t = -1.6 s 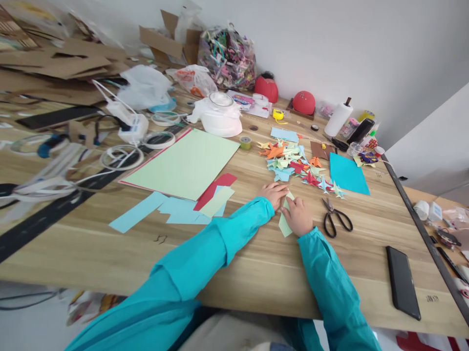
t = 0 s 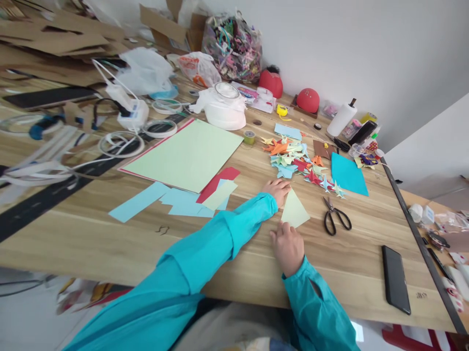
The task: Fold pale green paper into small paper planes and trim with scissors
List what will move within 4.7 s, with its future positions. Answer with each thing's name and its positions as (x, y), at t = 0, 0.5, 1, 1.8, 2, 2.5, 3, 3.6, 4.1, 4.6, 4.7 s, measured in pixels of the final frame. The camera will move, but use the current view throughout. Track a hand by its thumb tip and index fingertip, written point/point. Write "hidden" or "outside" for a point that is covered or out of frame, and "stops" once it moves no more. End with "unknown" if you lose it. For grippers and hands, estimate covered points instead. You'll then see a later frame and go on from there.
pale green folded paper: (295, 211) (294, 200) (295, 200) (296, 200) (296, 201) (287, 206) (287, 209) (297, 201) (295, 195) stops
left hand: (285, 194)/(293, 190) (287, 197)/(292, 192) (289, 202)/(290, 199) (294, 196)/(293, 191) (295, 194)/(295, 190) (285, 195)/(287, 190) (292, 206)/(289, 198) (288, 217)/(293, 197) (288, 206)/(288, 198) (289, 198)/(288, 193) (289, 197)/(288, 190)
right hand: (273, 232)/(279, 225) (278, 213)/(283, 201) (276, 217)/(283, 205) (278, 215)/(284, 202) (276, 216)/(283, 205) (287, 212)/(290, 200) (296, 207)/(297, 197) (306, 200)/(305, 195) (296, 208)/(296, 199) (298, 202)/(304, 199) (298, 201)/(307, 195)

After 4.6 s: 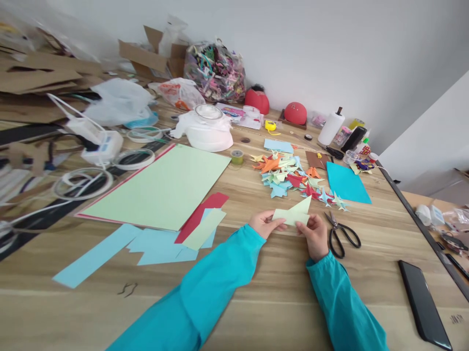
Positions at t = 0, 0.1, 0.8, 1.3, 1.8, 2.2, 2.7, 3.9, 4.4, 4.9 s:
left hand: (287, 220)/(286, 213) (287, 219)/(285, 210) (292, 225)/(287, 220) (292, 225)/(287, 221) (288, 214)/(286, 218) (289, 219)/(287, 220) (286, 215)/(278, 222) (290, 219)/(288, 220) (289, 220)/(287, 220) (292, 231)/(287, 218)
right hand: (298, 223)/(304, 219) (298, 223)/(307, 213) (294, 226)/(298, 223) (293, 224)/(293, 229) (295, 223)/(296, 225) (296, 223)/(297, 222) (297, 222)/(297, 223) (295, 224)/(290, 226) (288, 230)/(288, 228) (289, 229)/(290, 232)

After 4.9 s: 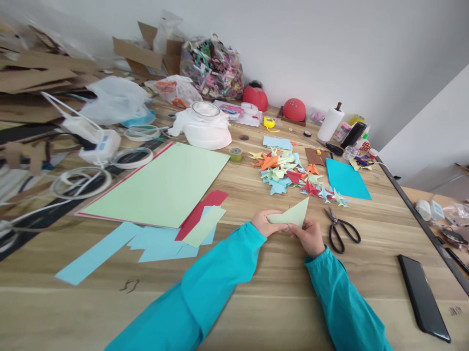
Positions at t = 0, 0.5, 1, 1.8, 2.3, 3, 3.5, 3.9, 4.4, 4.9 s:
right hand: (288, 225)/(290, 228) (289, 224)/(289, 229) (289, 223)/(290, 232) (289, 225)/(299, 232) (293, 221)/(301, 230) (287, 227)/(289, 233) (298, 219)/(305, 226) (293, 221)/(295, 227) (297, 224)/(297, 224) (292, 223)/(292, 227)

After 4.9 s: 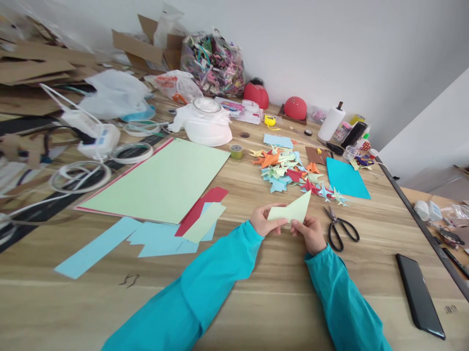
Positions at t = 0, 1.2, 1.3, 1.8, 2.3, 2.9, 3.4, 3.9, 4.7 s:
left hand: (291, 222)/(287, 207) (288, 225)/(287, 207) (287, 224)/(286, 205) (281, 212)/(277, 197) (290, 219)/(287, 217) (292, 220)/(288, 219) (289, 215)/(285, 213) (293, 223)/(289, 211) (290, 224)/(288, 207)

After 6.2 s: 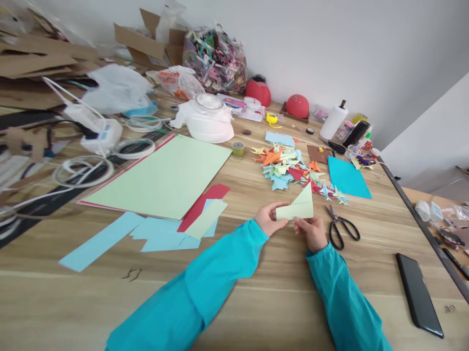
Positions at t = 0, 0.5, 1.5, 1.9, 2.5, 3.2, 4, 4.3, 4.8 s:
pale green folded paper: (298, 206) (302, 205) (301, 205) (300, 209) (294, 207) (288, 201) (297, 209) (302, 207) (299, 203)
left hand: (291, 222)/(290, 204) (290, 220)/(288, 204) (292, 220)/(288, 203) (293, 220)/(290, 210) (290, 220)/(286, 207) (285, 213)/(280, 203) (294, 222)/(290, 209) (290, 215)/(284, 202) (282, 206)/(278, 200)
right hand: (295, 219)/(294, 221) (299, 216)/(299, 220) (297, 217)/(297, 221) (292, 222)/(292, 225) (295, 222)/(297, 224) (309, 213)/(312, 219) (292, 221)/(291, 225) (295, 218)/(297, 224) (303, 212)/(303, 222)

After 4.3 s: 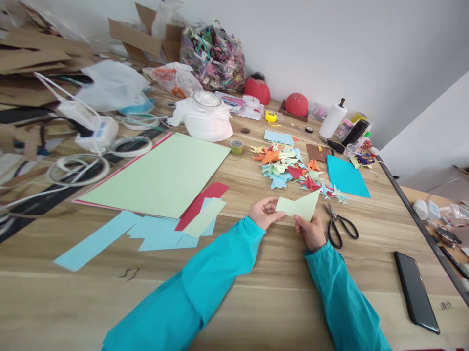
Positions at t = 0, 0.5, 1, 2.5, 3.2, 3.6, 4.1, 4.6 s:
pale green folded paper: (300, 206) (298, 202) (297, 201) (293, 204) (294, 204) (297, 207) (297, 218) (298, 221)
left hand: (288, 214)/(283, 201) (281, 204)/(277, 199) (283, 210)/(281, 201) (294, 219)/(292, 220) (293, 218)/(291, 219) (292, 213)/(288, 220) (294, 219)/(291, 227) (294, 225)/(292, 230)
right hand: (294, 217)/(296, 222) (302, 211)/(302, 220) (311, 205)/(310, 216) (302, 210)/(297, 222) (297, 214)/(297, 216) (292, 218)/(291, 226) (297, 216)/(298, 211) (298, 215)/(299, 214)

